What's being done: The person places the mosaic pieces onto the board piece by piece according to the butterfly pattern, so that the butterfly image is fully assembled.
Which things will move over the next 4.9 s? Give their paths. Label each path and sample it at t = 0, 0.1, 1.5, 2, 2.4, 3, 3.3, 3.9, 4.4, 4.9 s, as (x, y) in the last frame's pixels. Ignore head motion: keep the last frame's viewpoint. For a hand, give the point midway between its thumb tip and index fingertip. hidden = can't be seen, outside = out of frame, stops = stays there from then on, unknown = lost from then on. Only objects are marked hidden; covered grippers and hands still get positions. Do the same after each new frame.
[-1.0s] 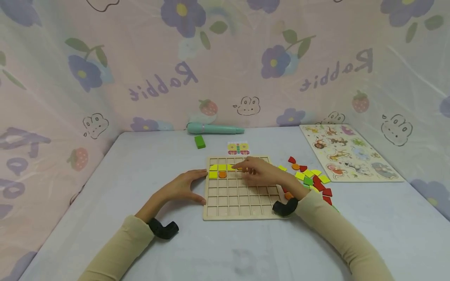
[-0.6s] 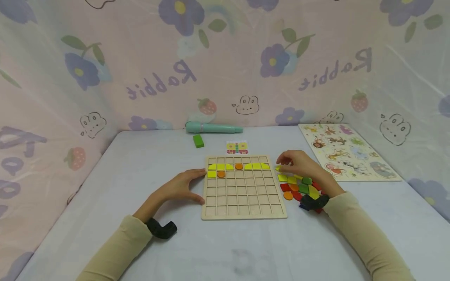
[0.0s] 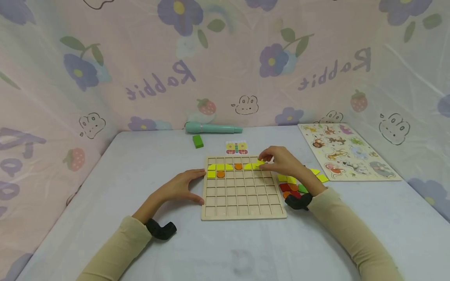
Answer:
yellow square tile: (259, 163) (245, 164) (230, 174) stops
green square tile: (306, 180) (306, 180) (306, 180) (306, 180) (306, 180) (295, 167) (253, 167) (238, 174) stops
right hand: (261, 165) (247, 167) (236, 171) (290, 170) (309, 181) (295, 170) (255, 170) (239, 175) (259, 169) (308, 171)

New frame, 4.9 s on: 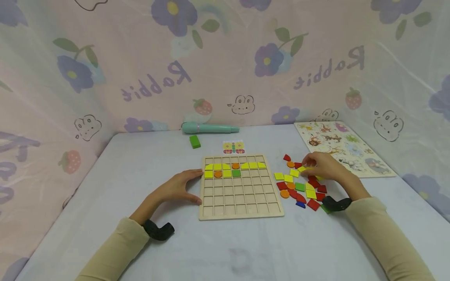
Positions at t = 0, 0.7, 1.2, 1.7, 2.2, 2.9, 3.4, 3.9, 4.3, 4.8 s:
yellow square tile: (302, 169) (274, 165) (245, 171) stops
orange round tile: (290, 165) (290, 165) (290, 165) (290, 165) (290, 164) (284, 163) (257, 171) stops
right hand: (304, 169) (277, 167) (247, 172) (249, 173) (289, 161) (285, 164) (259, 173) (255, 173) (264, 170) (316, 173)

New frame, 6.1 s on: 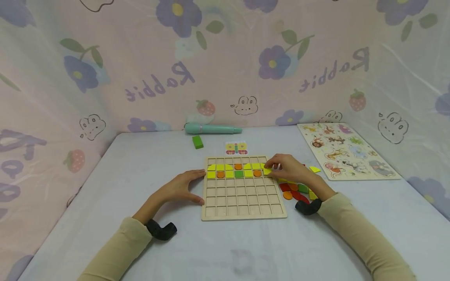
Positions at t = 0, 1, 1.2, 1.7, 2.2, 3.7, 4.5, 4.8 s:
yellow quarter-circle tile: (315, 169) (315, 169) (315, 169) (315, 169) (315, 169) (311, 167) (259, 162) (218, 175)
right hand: (269, 173) (306, 162) (313, 166) (294, 177) (317, 166) (313, 169) (261, 165) (219, 177)

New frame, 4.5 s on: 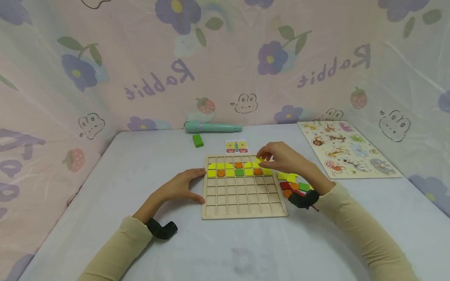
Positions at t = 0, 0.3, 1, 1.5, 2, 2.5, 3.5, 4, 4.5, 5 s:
yellow quarter-circle tile: (259, 161) (218, 173) (211, 180) stops
yellow square tile: (291, 178) (291, 178) (291, 178) (291, 178) (291, 178) (289, 177) (239, 170) (221, 180) stops
right hand: (261, 164) (220, 176) (211, 183) (222, 174) (283, 174) (291, 179) (239, 172) (220, 181) (221, 182) (269, 167)

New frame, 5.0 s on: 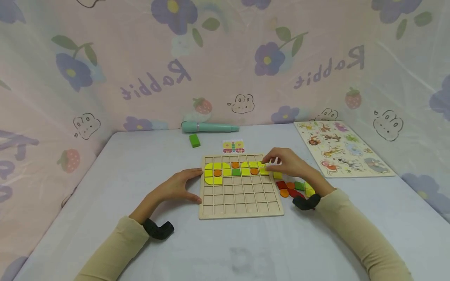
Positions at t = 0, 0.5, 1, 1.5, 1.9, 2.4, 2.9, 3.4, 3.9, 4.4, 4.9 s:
yellow square tile: (289, 170) (289, 170) (234, 169) (227, 180) stops
green square tile: (300, 186) (300, 186) (300, 186) (300, 186) (300, 186) (300, 185) (300, 185) (279, 171) (239, 178) stops
right hand: (266, 167) (290, 170) (237, 171) (229, 181) (228, 182) (255, 175) (302, 186) (281, 174) (241, 179) (238, 182) (248, 177)

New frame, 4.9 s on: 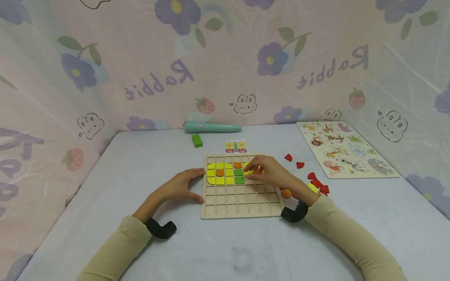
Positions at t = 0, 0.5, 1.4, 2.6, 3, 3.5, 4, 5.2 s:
yellow square tile: (280, 175) (280, 175) (280, 175) (280, 175) (279, 172) (249, 178) stops
yellow quarter-circle tile: (312, 187) (312, 187) (312, 187) hidden hidden (304, 181) stops
right hand: (250, 177) (314, 186) (315, 191) (291, 178) (278, 174) (249, 180) (249, 181) (289, 168)

